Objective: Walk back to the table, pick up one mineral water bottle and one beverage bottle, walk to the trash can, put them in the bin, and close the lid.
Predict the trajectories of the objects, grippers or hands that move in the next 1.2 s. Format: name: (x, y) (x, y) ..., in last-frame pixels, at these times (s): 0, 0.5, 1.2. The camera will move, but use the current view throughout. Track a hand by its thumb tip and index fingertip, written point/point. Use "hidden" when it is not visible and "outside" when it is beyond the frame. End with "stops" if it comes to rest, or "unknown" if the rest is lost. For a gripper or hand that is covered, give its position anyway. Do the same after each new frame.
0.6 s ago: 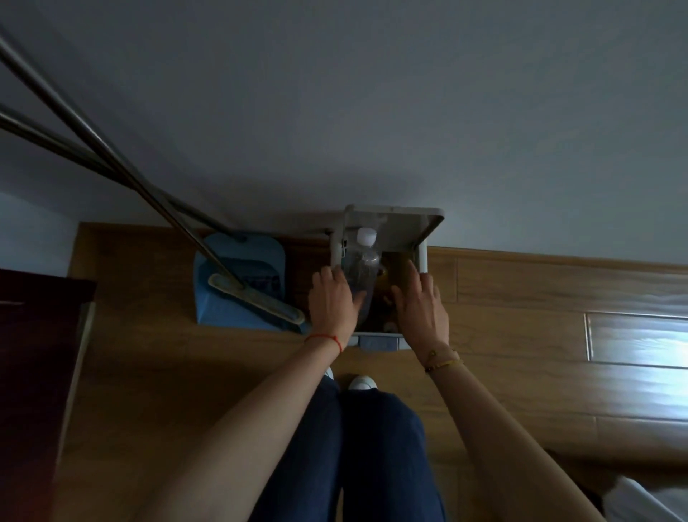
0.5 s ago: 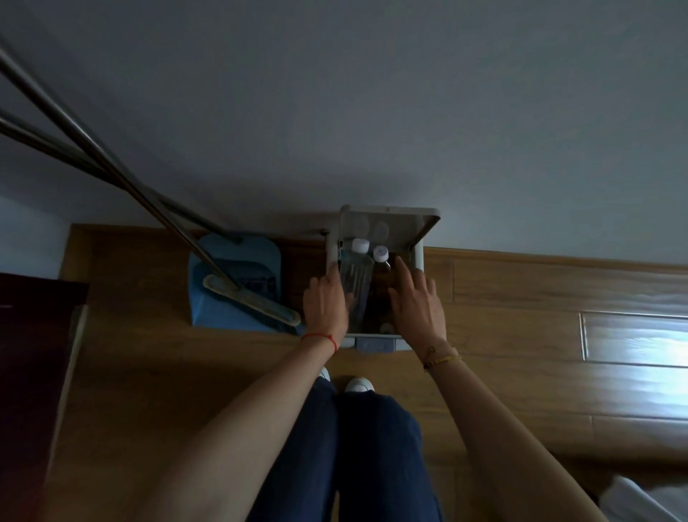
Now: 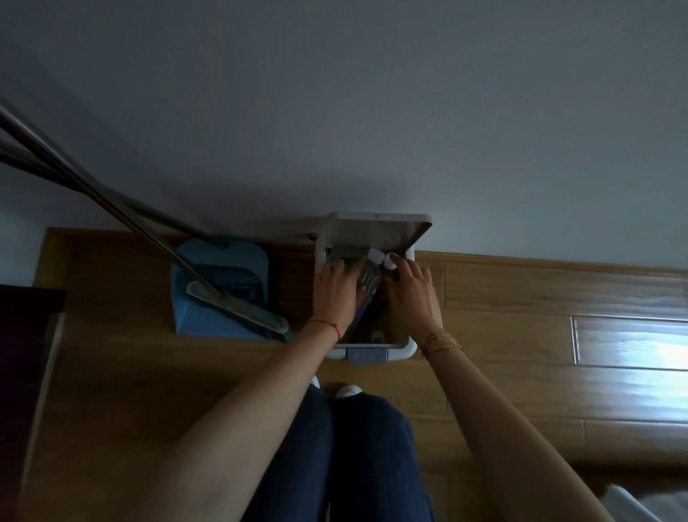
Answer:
gray trash can lid: (376, 232) (371, 230) (365, 308)
left hand: (364, 282)/(361, 255) (332, 277)/(324, 258) (344, 342)/(348, 316)
right hand: (391, 276)/(391, 258) (408, 233)/(409, 203) (385, 342)/(385, 324)

